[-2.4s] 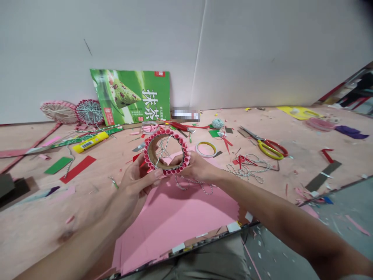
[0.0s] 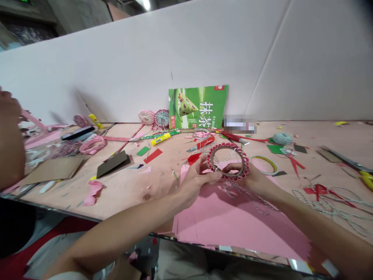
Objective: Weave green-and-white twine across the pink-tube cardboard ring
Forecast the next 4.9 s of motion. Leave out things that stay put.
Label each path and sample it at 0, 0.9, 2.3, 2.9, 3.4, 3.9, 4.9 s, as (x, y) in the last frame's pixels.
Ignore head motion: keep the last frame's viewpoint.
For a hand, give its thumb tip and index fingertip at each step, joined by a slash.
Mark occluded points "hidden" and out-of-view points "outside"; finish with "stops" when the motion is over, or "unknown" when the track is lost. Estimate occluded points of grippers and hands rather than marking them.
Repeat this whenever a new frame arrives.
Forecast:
pink-tube cardboard ring: (228, 162) (222, 158) (218, 153) (221, 156) (221, 157) (222, 155) (219, 150)
green-and-white twine: (248, 196) (243, 192) (241, 191) (245, 193) (243, 190) (245, 190) (245, 185)
left hand: (225, 174)/(216, 156) (221, 170)/(208, 151) (219, 164)/(209, 146) (221, 167)/(214, 150) (221, 168)/(211, 149) (222, 167)/(215, 152) (218, 163)/(210, 149)
right hand: (222, 178)/(220, 177) (226, 178)/(221, 173) (227, 170)/(224, 169) (221, 174)/(214, 169) (218, 174)/(214, 171) (221, 170)/(218, 161) (238, 154)/(231, 150)

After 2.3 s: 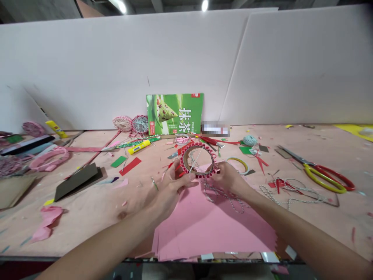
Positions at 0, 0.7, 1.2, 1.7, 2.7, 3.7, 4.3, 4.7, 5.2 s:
pink-tube cardboard ring: (198, 160) (200, 164) (200, 164) (201, 162) (197, 158) (192, 155) (195, 155) stops
green-and-white twine: (221, 195) (224, 198) (222, 195) (224, 195) (223, 189) (226, 188) (220, 191) stops
left hand: (197, 173)/(188, 154) (200, 175)/(193, 158) (199, 176)/(191, 156) (200, 175)/(194, 160) (197, 171)/(190, 157) (191, 167)/(183, 157) (194, 169)/(186, 157) stops
right hand: (208, 175)/(205, 175) (201, 182)/(194, 177) (198, 181)/(195, 178) (202, 177)/(198, 167) (215, 160)/(210, 157) (229, 145)/(227, 155) (197, 177)/(192, 177) (208, 175)/(209, 177) (196, 176)/(196, 180)

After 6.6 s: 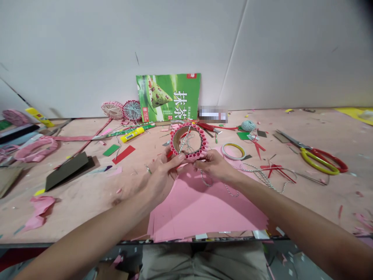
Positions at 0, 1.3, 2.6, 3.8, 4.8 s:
pink-tube cardboard ring: (189, 142) (189, 141) (182, 135) (177, 132) (186, 140)
green-and-white twine: (213, 179) (220, 178) (224, 172) (225, 170) (210, 179)
thin bent red paper strip: (275, 168) (275, 168) (275, 168) (236, 127) (324, 132)
left hand: (186, 155)/(181, 144) (188, 157)/(181, 144) (180, 150)/(174, 140) (175, 146)/(168, 140) (184, 155)/(176, 145)
right hand: (191, 163)/(189, 166) (200, 163)/(190, 153) (224, 147)/(228, 154) (246, 126)/(244, 127) (189, 165)/(182, 164)

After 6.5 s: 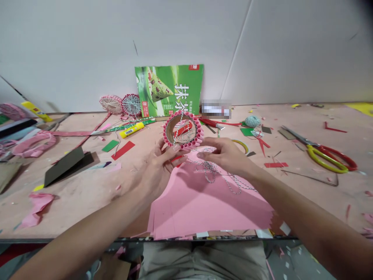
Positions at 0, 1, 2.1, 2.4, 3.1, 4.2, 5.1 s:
pink-tube cardboard ring: (182, 131) (178, 115) (178, 125) (176, 128) (189, 146) stops
green-and-white twine: (219, 173) (228, 167) (224, 164) (225, 164) (214, 164) (219, 168) (221, 174)
left hand: (181, 147)/(174, 137) (162, 133)/(159, 128) (171, 138)/(167, 134) (170, 140)/(164, 137) (187, 161)/(178, 138) (186, 161)/(181, 142) (184, 160)/(181, 139)
right hand: (198, 155)/(192, 151) (196, 134)/(191, 129) (185, 173)/(180, 177) (185, 180)/(184, 185) (210, 145)/(208, 147) (229, 138)/(222, 142) (201, 149)/(203, 156)

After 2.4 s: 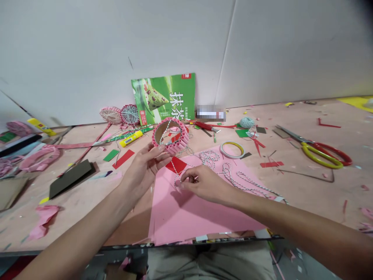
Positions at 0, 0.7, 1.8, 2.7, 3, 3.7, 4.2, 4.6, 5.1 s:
pink-tube cardboard ring: (171, 136) (184, 152) (185, 155) (184, 153) (185, 155) stops
green-and-white twine: (220, 167) (207, 168) (214, 172) (217, 177) (219, 177) (223, 173) (218, 174) (218, 179) (220, 171)
left hand: (165, 148)/(160, 145) (182, 167)/(174, 145) (182, 167)/(177, 148) (179, 166)/(177, 146) (179, 168)/(178, 146) (179, 170)/(177, 146) (180, 169)/(175, 146) (179, 170)/(175, 145) (179, 170)/(178, 146)
right hand: (183, 185)/(182, 190) (202, 150)/(201, 153) (221, 143)/(215, 147) (197, 154)/(199, 160) (199, 152)/(204, 158) (233, 130)/(227, 126) (207, 156)/(204, 157) (204, 159)/(203, 163) (215, 145)/(212, 147)

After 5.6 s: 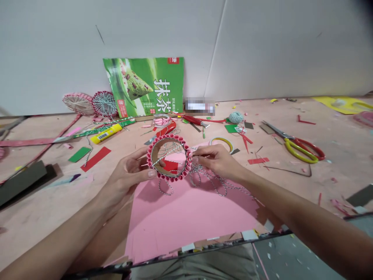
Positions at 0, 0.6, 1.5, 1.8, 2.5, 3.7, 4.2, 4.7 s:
pink-tube cardboard ring: (170, 158) (171, 160) (177, 166) (178, 168) (176, 168) (171, 159) (169, 158) (164, 151)
green-and-white twine: (210, 177) (210, 178) (212, 179) (212, 176) (208, 175) (205, 180) (198, 173) (190, 167)
left hand: (160, 173)/(163, 147) (163, 175)/(165, 147) (170, 177)/(167, 152) (173, 179)/(170, 154) (170, 179)/(169, 156) (164, 170)/(160, 149) (162, 168)/(158, 148) (158, 164)/(152, 143)
right hand: (192, 159)/(191, 163) (193, 158)/(191, 162) (200, 165)/(190, 151) (201, 154)/(196, 155) (214, 148)/(214, 150) (190, 165)/(193, 167) unknown

